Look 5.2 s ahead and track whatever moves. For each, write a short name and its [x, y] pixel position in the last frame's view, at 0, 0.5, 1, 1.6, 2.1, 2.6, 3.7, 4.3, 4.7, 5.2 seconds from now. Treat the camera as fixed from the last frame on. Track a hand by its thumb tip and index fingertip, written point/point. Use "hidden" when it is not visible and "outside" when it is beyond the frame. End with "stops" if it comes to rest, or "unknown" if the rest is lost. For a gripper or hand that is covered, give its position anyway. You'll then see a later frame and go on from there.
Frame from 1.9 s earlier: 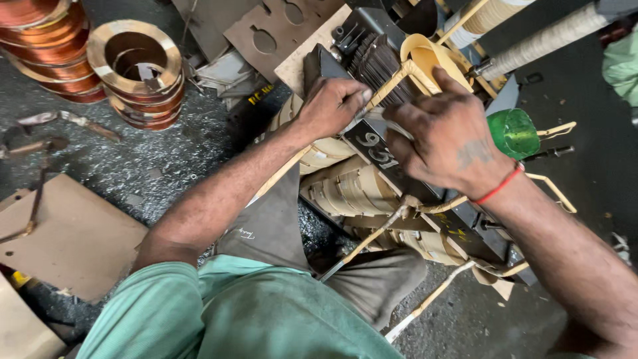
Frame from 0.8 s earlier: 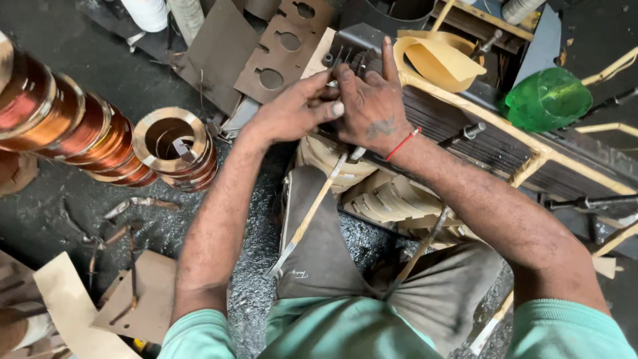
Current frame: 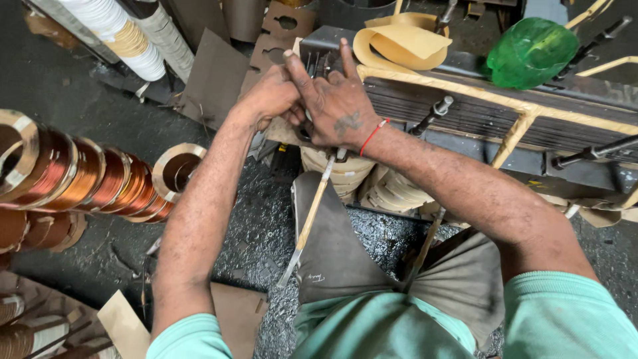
roll of white cloth tape: hidden [315, 114] [325, 104] [363, 111] [399, 118] [400, 116] hidden [331, 95] [335, 97] [334, 101]
left hand: [307, 86]/[313, 93] [313, 85]/[318, 90] [321, 89]/[330, 79] [348, 74]/[353, 75] [350, 98]/[346, 77] [359, 102]/[362, 66] [348, 119]/[319, 80] [340, 110]/[325, 72] [338, 104]/[337, 79] [332, 93]/[329, 73]
right hand: [311, 119]/[293, 49] [332, 127]/[299, 62] [328, 115]/[306, 76] [370, 114]/[346, 80] [413, 140]/[379, 117] [407, 130]/[390, 114] [325, 106]/[322, 78] [361, 118]/[358, 60] [353, 118]/[357, 58] [381, 119]/[346, 97]

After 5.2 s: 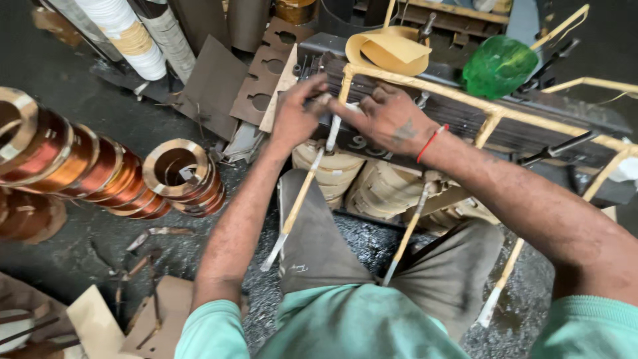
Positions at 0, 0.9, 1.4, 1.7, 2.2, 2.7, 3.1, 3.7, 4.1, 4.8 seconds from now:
roll of white cloth tape: [325, 103] [374, 102] [354, 95] [345, 95] [333, 94] [323, 94] [325, 95] [374, 97] [381, 102] [346, 91]
left hand: [323, 97]/[322, 78] [341, 103]/[333, 66] [344, 108]/[352, 80] [345, 127]/[313, 72] [338, 108]/[289, 62] [330, 104]/[319, 79] [327, 103]/[322, 80] [348, 98]/[338, 74] [345, 89]/[345, 79] [346, 103]/[300, 70]
right hand: [366, 121]/[335, 98] [382, 117]/[363, 103] [351, 104]/[354, 99] [315, 96]/[309, 74] [314, 101]/[307, 61] [366, 120]/[351, 88] [344, 114]/[339, 56] [383, 110]/[372, 94] [383, 115]/[376, 103] [308, 89]/[312, 44]

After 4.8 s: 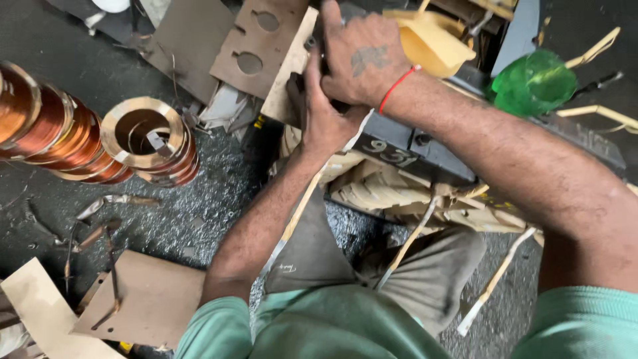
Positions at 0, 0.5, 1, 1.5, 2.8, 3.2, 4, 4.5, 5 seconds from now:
roll of white cloth tape: [373, 82] [348, 68] [344, 64] [351, 65] hidden [444, 116] [380, 77] [347, 57] [344, 69]
left hand: [374, 97]/[328, 49] [353, 81]/[354, 40] [349, 72]/[339, 41] [354, 66]/[349, 45] [373, 87]/[372, 60] [374, 85]/[382, 57] [355, 75]/[351, 47] [349, 59]/[348, 37] [341, 61]/[347, 56]
right hand: [330, 71]/[342, 16] [393, 105]/[390, 63] [368, 103]/[394, 35] [369, 96]/[398, 29] [414, 120]/[425, 106] [436, 119]/[418, 101] [336, 74]/[336, 2] [356, 77]/outside [351, 87]/[352, 21]

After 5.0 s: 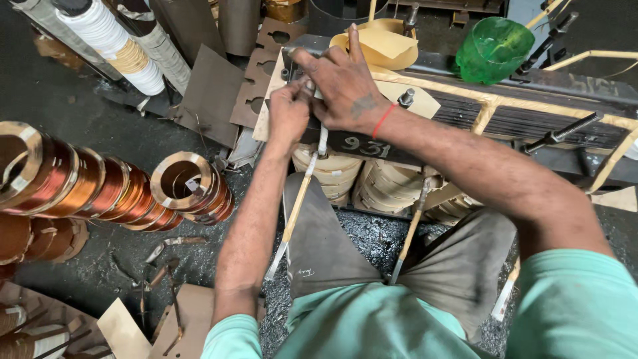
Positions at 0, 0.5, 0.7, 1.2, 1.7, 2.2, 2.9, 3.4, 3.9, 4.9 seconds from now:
roll of white cloth tape: [311, 88] [338, 86] [349, 86] [380, 84] [381, 84] [306, 74] hidden hidden [356, 90] [337, 86]
left hand: [311, 83]/[317, 77] [329, 88]/[343, 86] [329, 85]/[344, 79] [345, 89]/[341, 64] [349, 73]/[344, 42] [295, 76]/[320, 48] [312, 75]/[316, 75] [310, 68]/[343, 68] [324, 52]/[370, 70] [337, 88]/[355, 54]
right hand: [318, 101]/[295, 49] [349, 114]/[335, 76] [344, 113]/[328, 72] [388, 96]/[365, 78] [386, 94]/[365, 79] [296, 81]/[292, 65] [318, 91]/[308, 51] [340, 85]/[332, 38] [354, 104]/[353, 65] [336, 98]/[330, 84]

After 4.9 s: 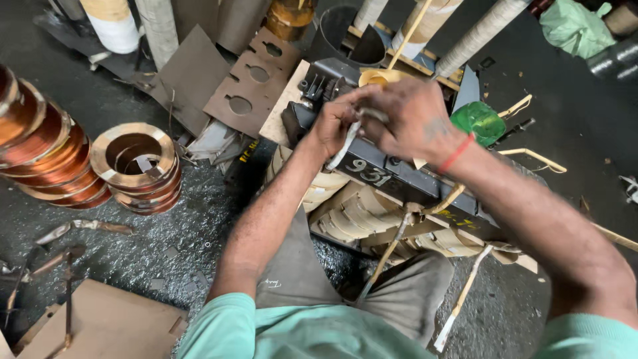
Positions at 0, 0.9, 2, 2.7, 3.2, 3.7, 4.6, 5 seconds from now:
roll of white cloth tape: [373, 115] hidden [377, 93] [368, 112] [363, 117] [359, 129] [330, 107] [315, 95]
left hand: [352, 116]/[374, 94] [360, 109]/[358, 99] [355, 101]/[358, 97] [383, 128]/[360, 105] [367, 120]/[349, 102] [372, 135]/[354, 121] [377, 130]/[360, 121] [334, 72]/[323, 80]
right hand: [368, 124]/[366, 111] [335, 98]/[337, 83] [371, 96]/[364, 84] [373, 104]/[367, 103] [372, 85]/[364, 115] [357, 99]/[349, 86] [349, 95]/[335, 72] [365, 93]/[345, 80]

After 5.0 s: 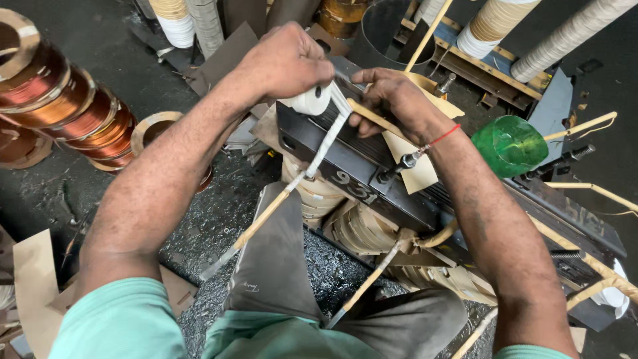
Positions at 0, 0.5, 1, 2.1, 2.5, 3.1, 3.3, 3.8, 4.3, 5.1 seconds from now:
roll of white cloth tape: [309, 97] [343, 87] [367, 90] [380, 156] hidden hidden hidden [365, 80] [356, 68] hidden
left hand: [330, 72]/[321, 81] [359, 70]/[359, 72] [388, 69]/[382, 62] [358, 112]/[382, 103] [358, 129]/[399, 117] [363, 117]/[387, 122] [354, 110]/[375, 114] [355, 90]/[376, 87] [344, 74]/[372, 71] [352, 101]/[379, 88]
right hand: [372, 97]/[355, 80] [380, 81]/[369, 88] [369, 87]/[377, 61] [360, 159]/[368, 137] [363, 149]/[378, 120] [358, 155]/[375, 120] [355, 160]/[375, 123] [354, 158]/[377, 123] [350, 159]/[369, 130] [348, 113]/[427, 85]

